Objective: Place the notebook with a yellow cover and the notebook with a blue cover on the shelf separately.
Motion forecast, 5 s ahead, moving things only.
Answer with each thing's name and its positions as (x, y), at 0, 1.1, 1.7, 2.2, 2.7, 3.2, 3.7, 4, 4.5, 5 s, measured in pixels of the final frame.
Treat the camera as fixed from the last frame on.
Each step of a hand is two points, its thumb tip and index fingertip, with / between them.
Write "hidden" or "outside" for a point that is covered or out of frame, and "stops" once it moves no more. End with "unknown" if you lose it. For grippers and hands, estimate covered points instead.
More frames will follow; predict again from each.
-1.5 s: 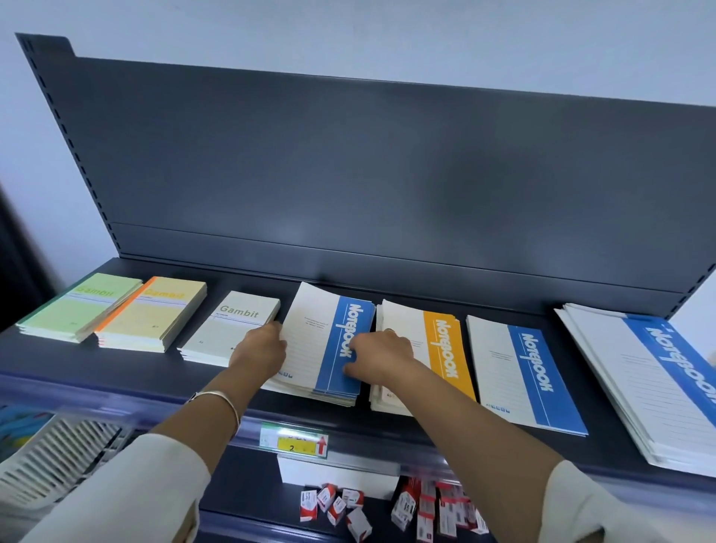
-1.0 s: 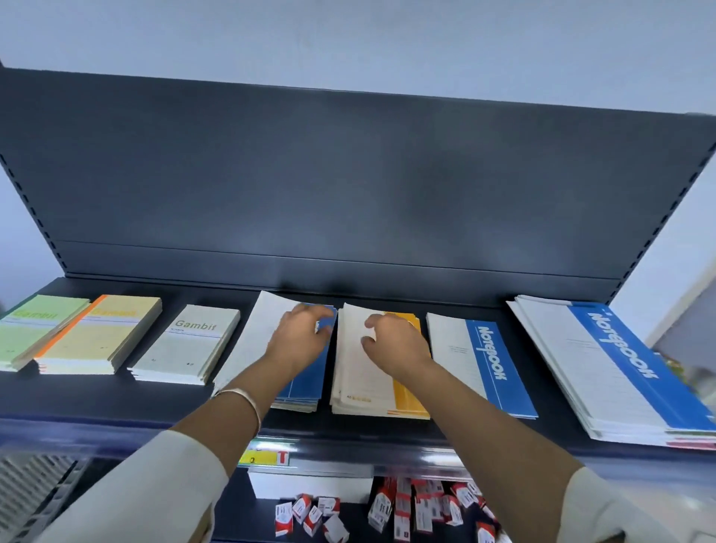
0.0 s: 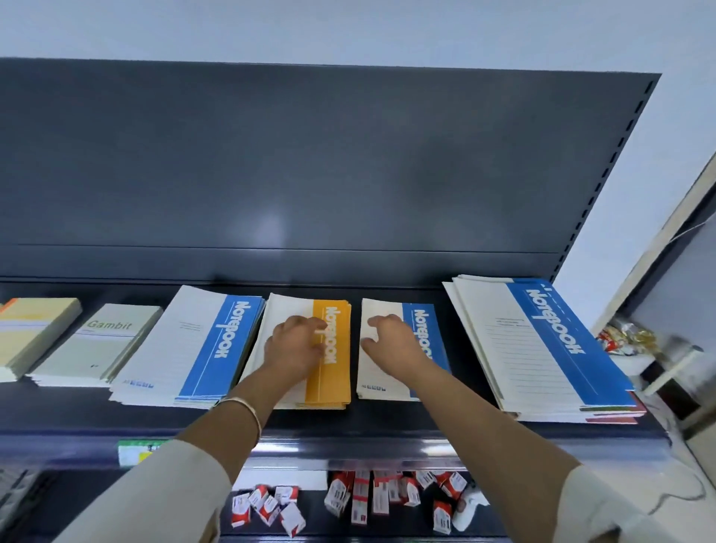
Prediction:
stack of yellow-and-white notebooks: (304, 353) (305, 343) (375, 319) (340, 306) (414, 336) (401, 343) (338, 323) (339, 276) (343, 291) (327, 327)
small blue-and-white notebook: (403, 347) (403, 347) (403, 347) (403, 347) (403, 347) (403, 347) (394, 287) (367, 214) hidden hidden
left hand: (322, 339)/(323, 317) (283, 340)/(275, 336) (357, 300)/(351, 297) (321, 297)/(320, 297) (396, 319)/(396, 323) (386, 339)/(384, 334) (324, 320)/(314, 301) (319, 285)/(301, 257) (332, 289)/(313, 273) (304, 316)/(301, 316)
right hand: (365, 334)/(370, 324) (325, 319)/(331, 320) (391, 302)/(400, 306) (360, 294)/(379, 293) (427, 321)/(430, 325) (413, 334)/(426, 334) (355, 311)/(371, 305) (362, 280)/(378, 260) (352, 291)/(374, 279) (348, 309)/(360, 317)

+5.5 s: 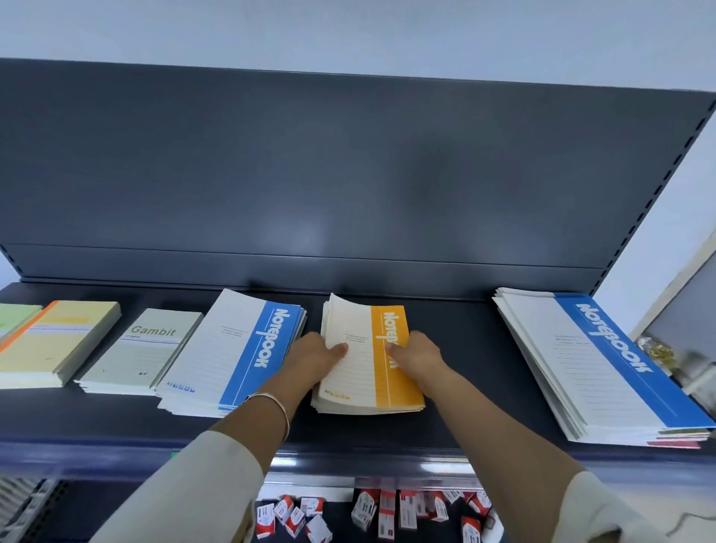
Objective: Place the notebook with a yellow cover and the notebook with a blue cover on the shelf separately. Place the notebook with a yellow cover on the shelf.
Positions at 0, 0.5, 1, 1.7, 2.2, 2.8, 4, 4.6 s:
stack of blue-and-white notebooks: (235, 350) (235, 350) (240, 354) (244, 314) (241, 310) (252, 351) (242, 347) (242, 347)
left hand: (345, 342)/(326, 351) (326, 320)/(309, 302) (218, 346)/(208, 336) (219, 305)/(212, 303) (219, 317)/(206, 300) (220, 334)/(212, 348) (348, 345)/(334, 321) (328, 357)/(312, 325)
right hand: (387, 340)/(399, 341) (356, 320)/(366, 301) (245, 336)/(268, 333) (258, 313)/(273, 305) (254, 323)/(274, 300) (270, 341)/(290, 341) (383, 337)/(410, 333) (374, 350)/(390, 342)

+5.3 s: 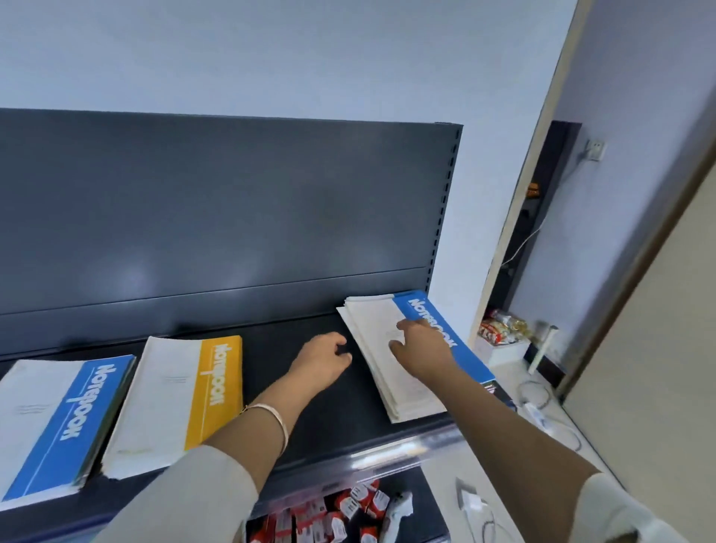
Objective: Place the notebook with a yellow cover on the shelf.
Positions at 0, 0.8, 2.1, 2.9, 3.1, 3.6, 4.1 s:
large blue-and-white notebook: (412, 349) (435, 321) (335, 379) stops
large blue-and-white notebook: hidden (449, 391) (420, 349) (454, 307) (462, 296) (416, 323) (401, 324)
gray-and-white notebook: hidden hidden hidden (565, 355) (565, 355) (565, 355) (559, 337)
left hand: (349, 351)/(344, 335) (390, 334)/(368, 327) (327, 374)/(320, 359) (394, 360)/(384, 333) (393, 347)/(387, 335) (378, 336)/(365, 322) (361, 339)/(350, 324)
right hand: (393, 339)/(401, 328) (483, 317)/(489, 316) (425, 339)/(428, 326) (498, 310)/(501, 313) (502, 309)/(501, 312) (463, 326)/(460, 338) (488, 340)/(489, 340)

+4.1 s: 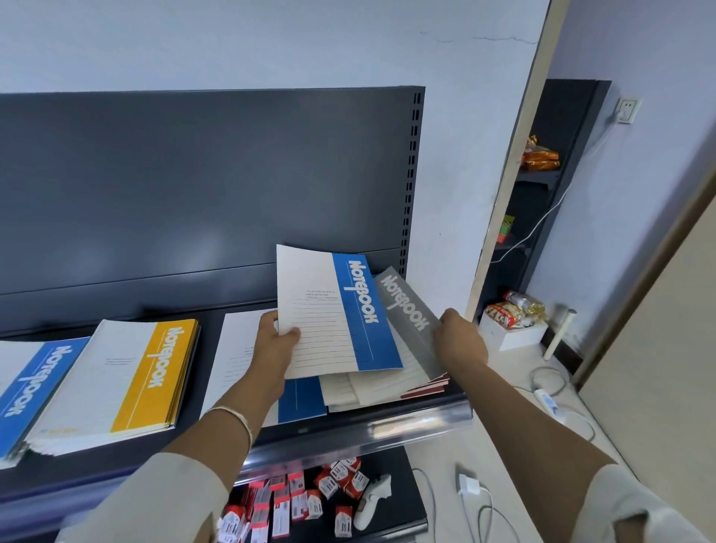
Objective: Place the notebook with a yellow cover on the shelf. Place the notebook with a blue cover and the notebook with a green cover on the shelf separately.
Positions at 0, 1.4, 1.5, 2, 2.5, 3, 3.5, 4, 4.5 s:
large blue-and-white notebook: (333, 311) (263, 326) (253, 339) (246, 367) (250, 366) (242, 369) stops
green-and-white notebook: hidden (381, 332) (381, 332) (381, 332) (381, 332) (358, 340) (337, 331) (327, 316) (328, 312)
large blue-and-white notebook: hidden (377, 281) (377, 281) (377, 281) (377, 281) (377, 281) (385, 314) (382, 320) (394, 315)
left hand: (295, 326)/(287, 310) (240, 343)/(235, 321) (229, 357)/(223, 334) (217, 380)/(218, 348) (234, 382)/(224, 355) (327, 356)/(325, 346) (290, 348)/(284, 335) (287, 335)/(278, 322) (291, 330)/(282, 318)
right hand: (441, 328)/(443, 328) (322, 314)/(329, 325) (309, 344)/(323, 339) (314, 338)/(324, 332) (315, 341)/(323, 333) (392, 349)/(405, 337) (398, 337)/(403, 325) (404, 342)/(426, 338) (451, 322)/(459, 320)

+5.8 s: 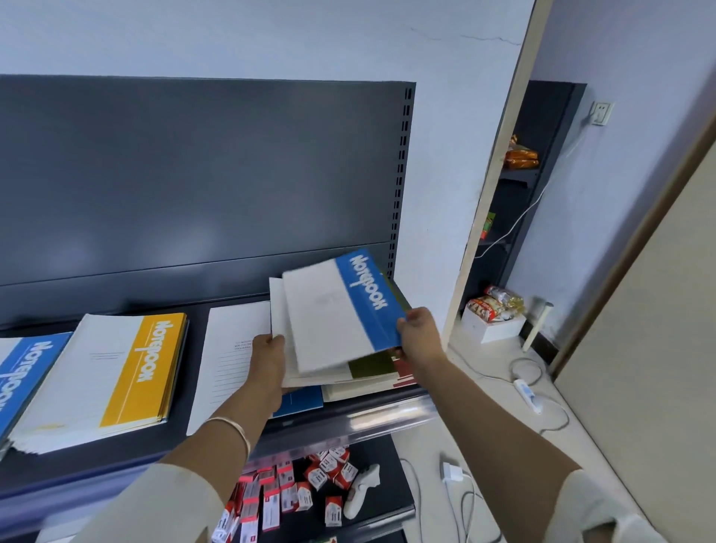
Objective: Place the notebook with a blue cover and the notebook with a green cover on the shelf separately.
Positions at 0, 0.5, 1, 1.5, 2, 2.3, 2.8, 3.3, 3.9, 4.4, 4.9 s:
green-and-white notebook: (336, 369) (359, 373) (361, 372) hidden hidden hidden hidden hidden hidden hidden hidden
large blue-and-white notebook: (341, 310) (321, 326) (322, 322) (319, 311) (310, 322) (315, 314) (349, 314) (344, 314) (342, 313) (363, 262) (359, 266)
green-and-white notebook: (394, 297) (375, 306) (391, 306) (403, 295) hidden hidden hidden hidden hidden hidden hidden
green-and-white notebook: hidden hidden hidden hidden (374, 293) (374, 293) (391, 294) (384, 293) (383, 292) hidden hidden
left hand: (281, 336)/(282, 336) (294, 345)/(277, 334) (293, 338)/(280, 326) (295, 330)/(284, 319) (287, 338)/(272, 322) (295, 329)/(287, 320) (330, 325)/(315, 315) (325, 324)/(310, 315) (329, 323)/(321, 320) (329, 298)/(324, 274) (323, 289)/(310, 276)
right hand: (399, 318)/(402, 317) (400, 331)/(418, 324) (424, 327)/(427, 326) (413, 316)/(408, 313) (380, 312)/(370, 324) (367, 317)/(375, 326) (401, 318)/(407, 321) (394, 317)/(397, 315) (396, 320)/(397, 312) (397, 293)/(400, 280) (392, 283)/(397, 275)

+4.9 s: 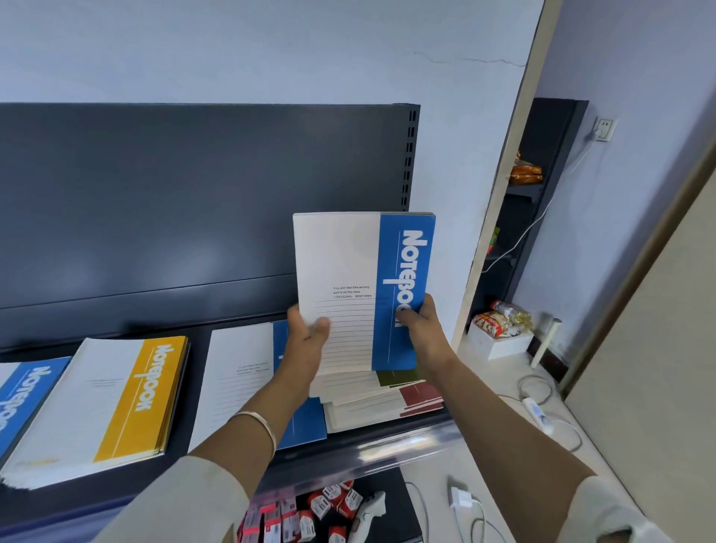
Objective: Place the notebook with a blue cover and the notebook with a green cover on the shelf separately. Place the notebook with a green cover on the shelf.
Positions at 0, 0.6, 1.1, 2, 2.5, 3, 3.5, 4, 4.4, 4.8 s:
large blue-and-white notebook: (362, 291) (251, 334) (248, 385) (254, 390) (250, 386) stops
green-and-white notebook: (369, 383) (369, 383) (369, 383) (369, 383) (351, 343) (370, 332) (374, 333) (387, 340) (370, 349) (336, 313)
left hand: (326, 315)/(312, 300) (201, 336)/(201, 326) (195, 386)/(202, 373) (222, 384)/(221, 350) (318, 366)/(321, 353) (335, 349)/(334, 344) (319, 339)/(321, 332) (328, 369)/(333, 365) (341, 362)/(332, 353) (300, 337)/(288, 323)
right hand: (397, 307)/(402, 299) (293, 327)/(298, 309) (274, 371)/(280, 364) (296, 372)/(293, 357) (398, 363)/(405, 362) (411, 351)/(419, 355) (421, 338)/(421, 335) (451, 333)/(448, 333) (424, 354)/(419, 356) (375, 324)/(378, 321)

